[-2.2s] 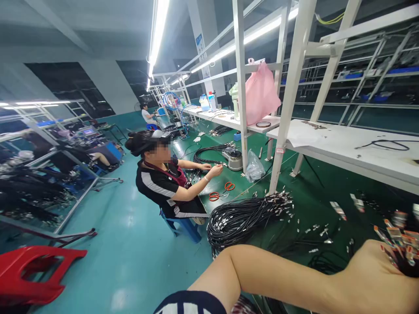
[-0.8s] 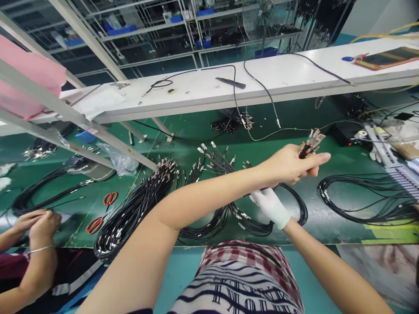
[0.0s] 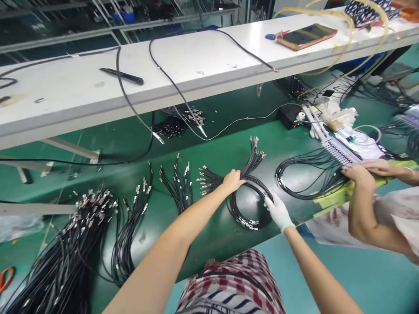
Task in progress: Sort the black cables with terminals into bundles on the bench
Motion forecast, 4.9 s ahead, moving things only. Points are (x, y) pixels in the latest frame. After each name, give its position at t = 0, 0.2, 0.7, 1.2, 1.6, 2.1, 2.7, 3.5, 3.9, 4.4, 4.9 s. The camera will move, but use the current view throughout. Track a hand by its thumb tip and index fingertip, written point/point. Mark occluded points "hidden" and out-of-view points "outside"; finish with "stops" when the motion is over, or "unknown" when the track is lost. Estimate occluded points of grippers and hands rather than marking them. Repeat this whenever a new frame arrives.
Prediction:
black cable bundle with metal terminals: (261, 188) (256, 186) (251, 183) stops
black cable bundle with metal terminals: (124, 262) (124, 262) (124, 262) (81, 305) (97, 311) outside outside outside outside (92, 289) outside
left hand: (245, 181)/(239, 177) (249, 183)/(244, 177) (170, 291)/(162, 260) (109, 303)/(121, 288) (126, 290)/(136, 288) (102, 293)/(113, 298) (112, 300)/(121, 294) (98, 299)/(109, 296) (106, 301)/(111, 297) (83, 308)/outside (76, 313)/(89, 301)
right hand: (265, 198)/(265, 194) (262, 198)/(267, 190) (221, 232)/(221, 220) (145, 242)/(144, 242) (129, 290)/(141, 274) (127, 288)/(138, 272) (120, 289)/(133, 275) (124, 288)/(139, 268) (124, 287)/(137, 272) (149, 275)/(160, 261) (91, 306)/(107, 293)

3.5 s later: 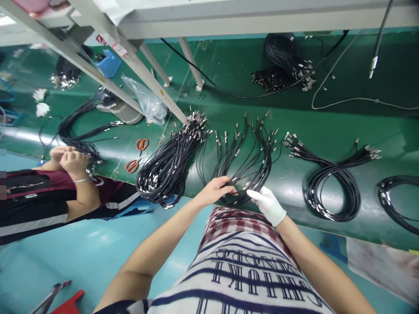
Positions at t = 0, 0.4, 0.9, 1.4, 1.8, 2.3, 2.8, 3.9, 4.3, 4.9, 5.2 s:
black cable bundle with metal terminals: (242, 190) (243, 190) (245, 179) (245, 184) (239, 184) (241, 184) (239, 184) (247, 209) (246, 202) (248, 214) (246, 210)
left hand: (236, 188)/(235, 190) (240, 192)/(236, 192) (236, 187)/(229, 194) (241, 187)/(235, 185) (235, 183)/(231, 183) (237, 184)/(233, 183) (235, 183)/(233, 182) (233, 214)/(230, 212) (231, 207)/(231, 198) (241, 141)/(246, 131) (255, 157)/(260, 156)
right hand: (247, 192)/(247, 185) (247, 191)/(246, 187) (252, 195)/(251, 190) (242, 189)/(241, 188) (240, 190)/(236, 184) (236, 192)/(237, 182) (241, 186)/(238, 180) (261, 142)/(259, 148) (258, 158)/(250, 152) (265, 174)/(258, 171) (260, 173)/(254, 171)

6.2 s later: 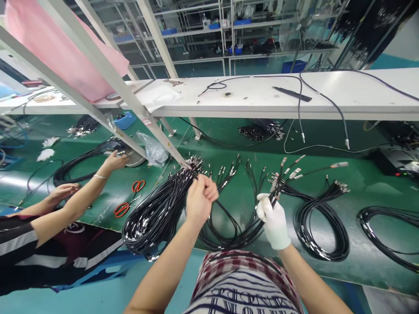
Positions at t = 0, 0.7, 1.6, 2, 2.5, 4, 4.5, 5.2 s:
left hand: (206, 173)/(209, 187) (220, 172)/(222, 187) (237, 181)/(240, 186) (221, 170)/(229, 183) (253, 196)/(255, 194) (225, 183)/(228, 190) (241, 189)/(240, 184) (248, 195)/(246, 196)
right hand: (262, 198)/(256, 199) (258, 201)/(251, 201) (246, 206)/(242, 212) (251, 203)/(245, 206) (246, 208)/(244, 219) (246, 206)/(240, 209) (249, 198)/(242, 204) (248, 203)/(245, 212)

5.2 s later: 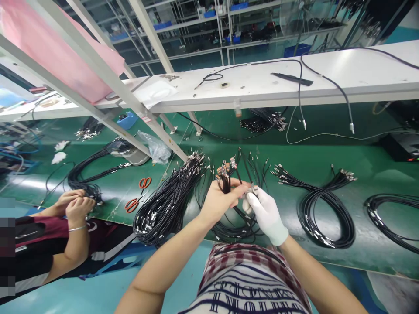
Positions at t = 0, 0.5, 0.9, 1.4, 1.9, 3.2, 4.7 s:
black cable bundle with metal terminals: (233, 231) (232, 230) (231, 230) (240, 229) (236, 228) (217, 200) (212, 211)
left hand: (246, 185)/(245, 187) (214, 163)/(221, 164) (218, 160)/(230, 159) (263, 174)/(265, 176) (255, 176)/(254, 176) (241, 75)/(249, 112) (228, 108)/(245, 148)
right hand: (248, 193)/(245, 202) (261, 197)/(254, 203) (254, 200)/(251, 213) (251, 186)/(262, 200) (250, 189)/(250, 202) (235, 200)/(243, 193) (246, 280)/(242, 265)

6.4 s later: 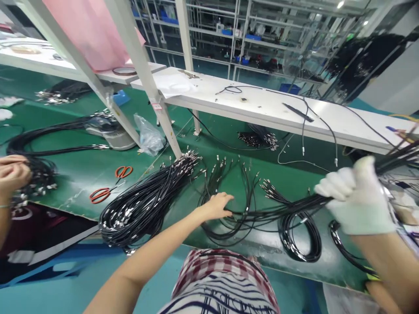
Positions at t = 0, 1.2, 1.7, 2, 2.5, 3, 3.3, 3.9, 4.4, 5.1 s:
black cable bundle with metal terminals: (301, 207) hidden (304, 251) (292, 256) (272, 236) (270, 234) (271, 233) (271, 231) stops
left hand: (236, 210)/(237, 199) (232, 214)/(232, 217) (229, 175)/(235, 178) (250, 177)/(247, 184) (263, 212)/(260, 218) (263, 204)/(262, 196) (267, 202)/(267, 205) (270, 206)/(267, 206) (269, 209)/(265, 214) (254, 181)/(252, 189)

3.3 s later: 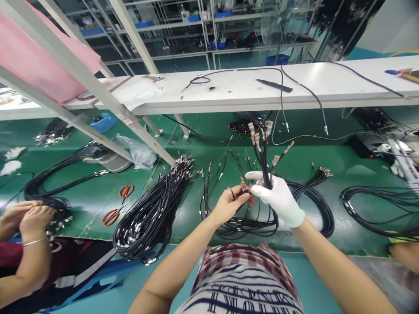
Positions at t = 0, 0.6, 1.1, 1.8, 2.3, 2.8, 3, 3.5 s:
black cable bundle with metal terminals: (257, 226) (256, 224) (256, 223) (254, 222) (248, 216) (241, 219) (240, 220) (253, 222)
left hand: (250, 194)/(253, 196) (253, 197)/(253, 197) (255, 200)/(253, 205) (229, 175)/(232, 183) (237, 173)/(238, 176) (236, 178)/(237, 180) (236, 179)/(236, 183) (249, 188)/(246, 189)
right hand: (249, 186)/(246, 176) (261, 171)/(251, 173) (243, 184)/(246, 183) (249, 184)/(251, 183) (236, 192)/(236, 185) (231, 190)/(235, 194) (233, 193)/(234, 195) (249, 184)/(245, 181)

